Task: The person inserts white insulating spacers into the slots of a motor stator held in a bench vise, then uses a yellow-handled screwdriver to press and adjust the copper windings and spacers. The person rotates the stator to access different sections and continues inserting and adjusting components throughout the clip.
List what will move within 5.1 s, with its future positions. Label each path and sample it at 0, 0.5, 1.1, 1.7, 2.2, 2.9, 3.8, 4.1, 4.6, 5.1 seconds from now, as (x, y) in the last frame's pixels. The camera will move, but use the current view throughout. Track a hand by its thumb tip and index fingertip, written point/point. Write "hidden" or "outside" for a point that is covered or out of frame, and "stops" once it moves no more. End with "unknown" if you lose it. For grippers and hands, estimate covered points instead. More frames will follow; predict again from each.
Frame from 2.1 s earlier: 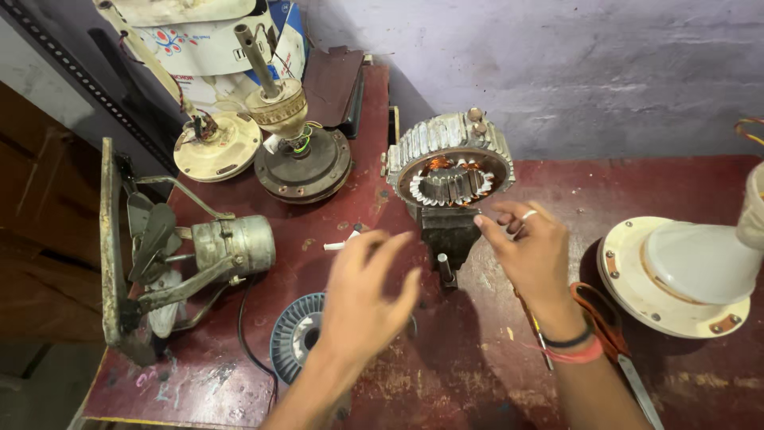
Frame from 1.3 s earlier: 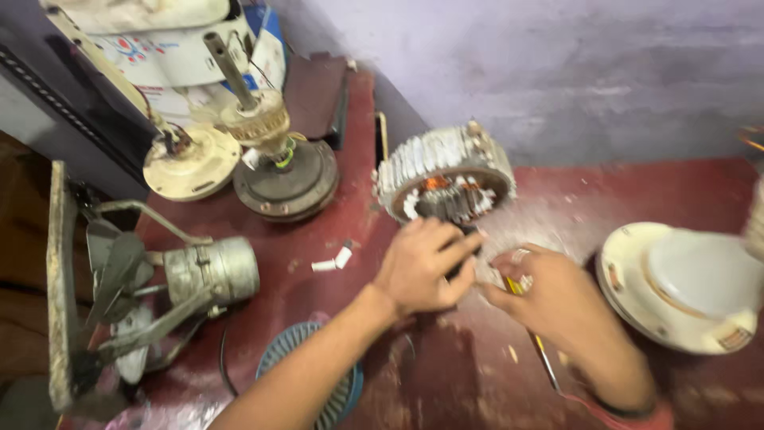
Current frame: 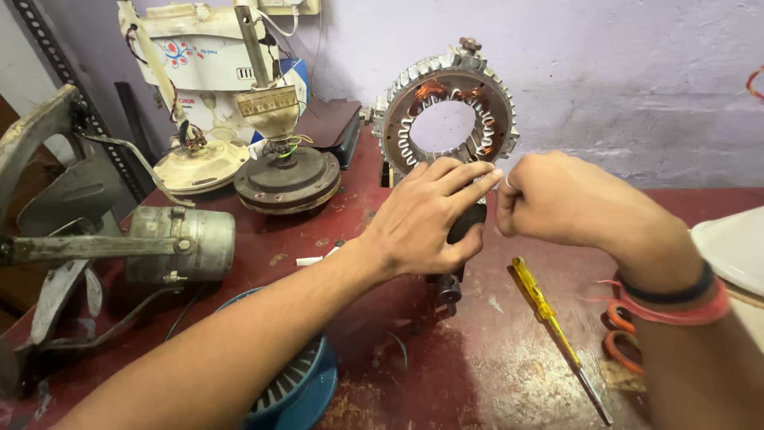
thin copper wire strand: (501, 180) (492, 171) (498, 185) (474, 159) (467, 164) (473, 168) (471, 170) (470, 168) (470, 164) (474, 159)
left hand: (474, 233)/(495, 173) (481, 212)/(485, 167) (477, 217)/(492, 180) (455, 200)/(470, 163) (447, 192)/(454, 149) (463, 175)/(423, 202) (464, 178)/(437, 189) (470, 177)/(417, 204) (466, 180)/(444, 183) (462, 171)/(448, 176)
right hand: (510, 213)/(527, 214) (502, 169)/(507, 164) (517, 219)/(525, 222) (480, 156)/(479, 146) (489, 172)/(483, 159) (487, 163)/(484, 155) (489, 166)/(473, 159) (491, 169)/(480, 163) (484, 144)/(474, 141) (569, 40)/(530, 73)

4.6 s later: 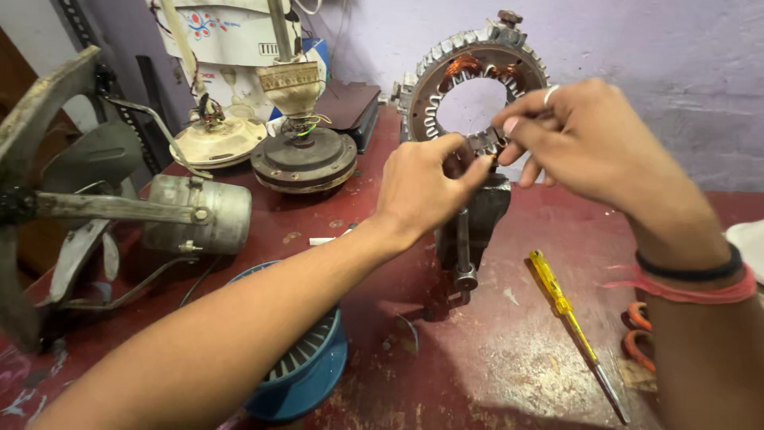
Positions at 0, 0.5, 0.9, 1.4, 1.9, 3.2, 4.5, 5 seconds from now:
left hand: (492, 162)/(468, 166) (489, 152)/(471, 159) (485, 161)/(494, 135) (488, 169)/(499, 135) (482, 170)/(499, 118) (465, 185)/(482, 165) (473, 186)/(494, 152) (466, 174)/(488, 156)
right hand: (513, 124)/(501, 123) (606, 20)/(560, 56) (571, 57)/(499, 110) (600, 54)/(484, 65) (606, 62)/(485, 82) (583, 63)/(482, 71) (573, 86)/(479, 101) (573, 81)/(484, 97)

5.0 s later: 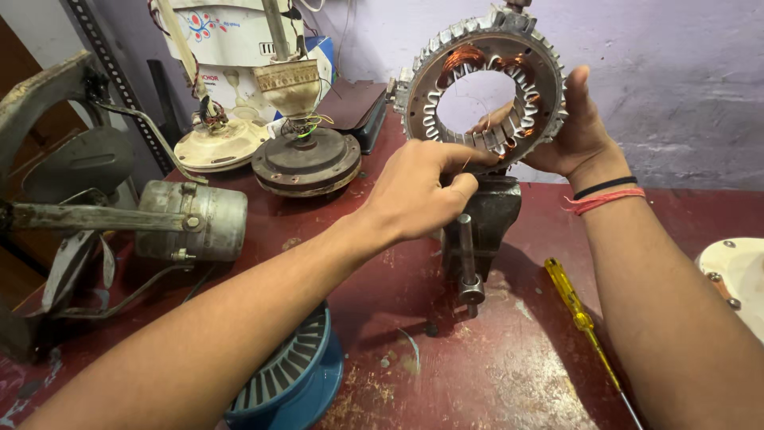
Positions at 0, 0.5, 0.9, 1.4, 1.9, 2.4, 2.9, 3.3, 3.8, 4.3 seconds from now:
thin copper wire strand: (507, 145) (510, 145) (510, 145) (509, 145) (511, 163) (520, 173) (536, 215) (534, 213) (508, 159) (498, 164)
left hand: (466, 178)/(491, 156) (465, 183)/(489, 163) (466, 181)/(489, 161) (467, 179)/(488, 161) (565, 223)/(508, 227) (568, 215)/(532, 248) (562, 293)/(503, 307) (577, 335)/(520, 320) (502, 173)/(493, 173) (471, 185)/(489, 171)
right hand: (589, 71)/(490, 92) (588, 81)/(490, 106) (590, 76)/(494, 121) (585, 77)/(501, 121) (578, 77)/(503, 97) (580, 72)/(503, 90) (575, 75)/(499, 84) (580, 78)/(500, 86) (533, 139)/(509, 114) (509, 161)/(501, 125)

